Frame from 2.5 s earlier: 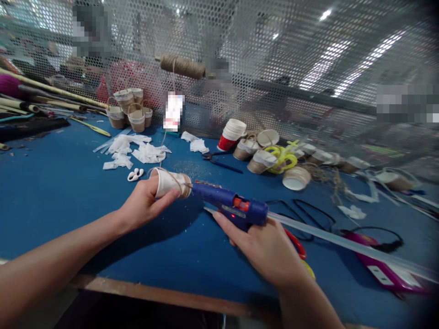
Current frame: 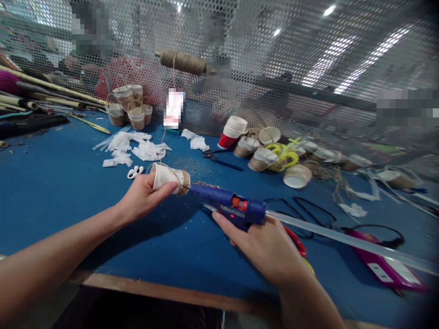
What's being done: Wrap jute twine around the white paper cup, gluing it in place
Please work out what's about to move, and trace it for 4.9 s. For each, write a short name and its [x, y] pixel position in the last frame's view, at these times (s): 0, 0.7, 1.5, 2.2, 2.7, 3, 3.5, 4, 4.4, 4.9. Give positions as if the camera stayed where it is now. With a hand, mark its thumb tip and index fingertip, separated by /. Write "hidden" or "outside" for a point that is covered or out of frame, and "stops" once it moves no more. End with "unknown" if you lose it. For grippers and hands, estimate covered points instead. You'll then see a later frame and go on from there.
white paper cup partly wrapped in twine: [171, 179] [177, 191] [182, 206] [181, 206] [181, 206] [181, 207] [180, 207] [174, 188] stops
blue hot glue gun: [234, 204] [231, 170] [228, 179] stops
jute twine strand: [161, 157] [161, 161] [164, 173] [192, 173] [189, 176] [186, 179] [185, 180] [174, 166] [174, 164] [172, 160]
left hand: [173, 184]/[171, 194] [178, 201]/[176, 207] [183, 219]/[180, 226] [185, 212]/[188, 214] [181, 215]/[171, 227] [180, 216]/[172, 227] [180, 216]/[171, 228] [178, 191]/[182, 193] [179, 195]/[184, 194] [181, 186]/[186, 187]
right hand: [222, 219]/[211, 213] [223, 175]/[225, 183] [176, 191]/[177, 189] [202, 180]/[199, 173] [196, 184]/[194, 178] [194, 187]/[192, 182] [191, 188]/[188, 184] [186, 192]/[195, 182] [185, 193]/[194, 182] [187, 185]/[192, 177]

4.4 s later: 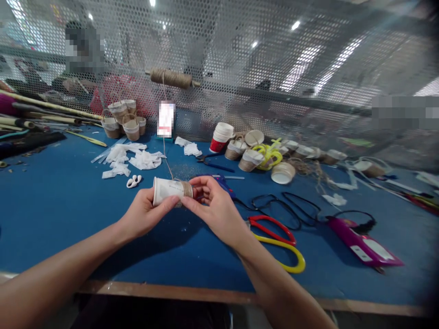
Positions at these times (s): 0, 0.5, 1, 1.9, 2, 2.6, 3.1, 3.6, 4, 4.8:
white paper cup partly wrapped in twine: [173, 192] [171, 190] [172, 189] [172, 187] [169, 189] [171, 188] [171, 196] [175, 206] [166, 187] [164, 184]
blue hot glue gun: [219, 182] [219, 182] [219, 182] [219, 182] [219, 182] [216, 181] [218, 171] [206, 180] [222, 186] [221, 194]
jute twine strand: [170, 171] [168, 168] [168, 167] [169, 163] [168, 165] [168, 164] [167, 168] [170, 179] [161, 164] [159, 163]
left hand: [176, 199]/[181, 198] [178, 191]/[183, 192] [174, 186]/[182, 190] [171, 183]/[178, 187] [172, 184]/[174, 184] [173, 192]/[174, 185] [177, 195]/[175, 196] [182, 199]/[177, 206] [169, 185]/[159, 198] [166, 182]/[159, 195]
right hand: [182, 197]/[189, 186] [183, 190]/[187, 182] [183, 187]/[187, 178] [188, 192]/[191, 195] [187, 192]/[188, 198] [217, 183]/[220, 185] [200, 178]/[195, 180] [190, 191]/[181, 185] [206, 197]/[212, 206] [207, 207]/[204, 206]

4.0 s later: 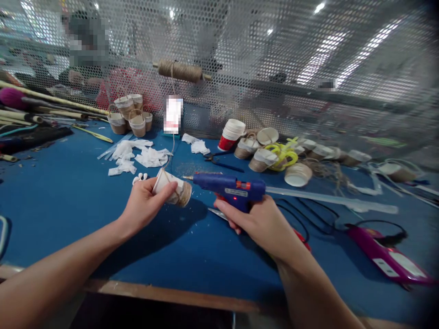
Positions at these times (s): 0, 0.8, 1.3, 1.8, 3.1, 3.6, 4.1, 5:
blue hot glue gun: [233, 189] [231, 198] [231, 198] [231, 203] [238, 201] [238, 204] [240, 202] [237, 206]
right hand: [216, 201]/[222, 211] [217, 212]/[213, 209] [227, 210]/[212, 207] [220, 208]/[214, 214] [230, 212]/[220, 208] [227, 212]/[216, 211] [232, 214]/[219, 210] [227, 213]/[217, 216]

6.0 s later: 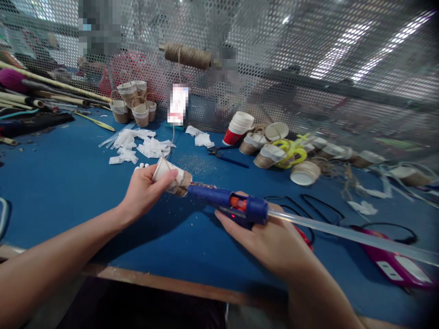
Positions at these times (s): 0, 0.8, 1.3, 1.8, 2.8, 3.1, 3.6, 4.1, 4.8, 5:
white paper cup partly wrapped in twine: [173, 177] [177, 181] [180, 185] [193, 209] [187, 202] [188, 202] [188, 200] [187, 199] stops
blue hot glue gun: [233, 204] [248, 167] [227, 174] [240, 180] stops
jute twine strand: [168, 154] [171, 153] [170, 154] [183, 168] [218, 161] [215, 163] [209, 165] [204, 168] [199, 167] [198, 167]
left hand: [175, 172]/[170, 184] [177, 181]/[167, 192] [182, 186]/[171, 198] [196, 220]/[181, 226] [193, 196]/[190, 198] [192, 203]/[192, 203] [189, 204]/[192, 201] [188, 203]/[190, 203] [187, 197]/[188, 198] [188, 197]/[187, 198]
right hand: [220, 210]/[219, 216] [230, 178]/[235, 183] [226, 175]/[230, 182] [190, 177]/[178, 182] [213, 173]/[212, 178] [208, 173]/[210, 178] [204, 175]/[206, 182] [198, 178]/[200, 185] [195, 179]/[197, 185] [194, 178]/[196, 185]

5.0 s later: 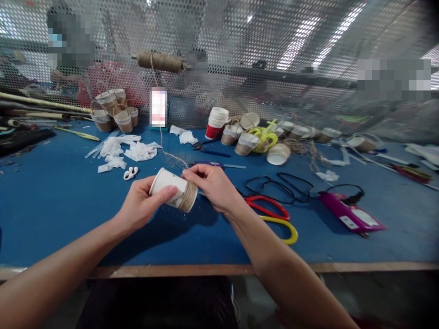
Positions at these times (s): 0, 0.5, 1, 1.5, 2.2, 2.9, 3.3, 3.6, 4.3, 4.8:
white paper cup partly wrapped in twine: [174, 190] [169, 179] [165, 185] [164, 183] [166, 180] [165, 177] stops
blue hot glue gun: [216, 165] [216, 165] [216, 165] [214, 169] [227, 156] [221, 173] [220, 178] [221, 179] [223, 180] [223, 183]
jute twine strand: [182, 162] [164, 161] [157, 165] [153, 162] [151, 158] stops
left hand: [176, 189]/[176, 191] [171, 183]/[171, 180] [175, 179]/[175, 181] [173, 178]/[172, 179] [171, 182]/[173, 183] [171, 183]/[173, 188] [169, 182]/[168, 188] stops
right hand: [180, 172]/[183, 178] [184, 186]/[181, 177] [177, 201]/[174, 176] [215, 173]/[226, 177] [210, 169]/[210, 170] [206, 186]/[221, 196] [207, 191]/[225, 204] [212, 192]/[224, 209] [217, 195]/[206, 200] [219, 196]/[206, 197]

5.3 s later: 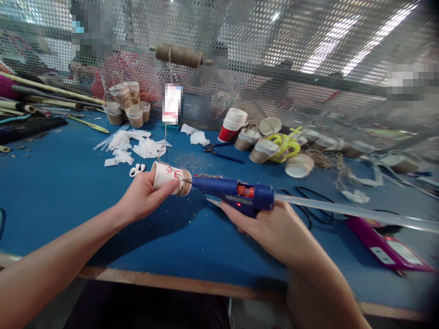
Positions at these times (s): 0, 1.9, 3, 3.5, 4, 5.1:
white paper cup partly wrapped in twine: [172, 179] hidden [172, 181] [174, 181] [177, 184] [181, 190]
blue hot glue gun: [239, 194] [242, 196] [235, 202] [246, 197] hidden [252, 194]
right hand: [227, 208]/[219, 204] [233, 206]/[217, 207] [227, 204]/[221, 213] [243, 207]/[221, 208] unknown

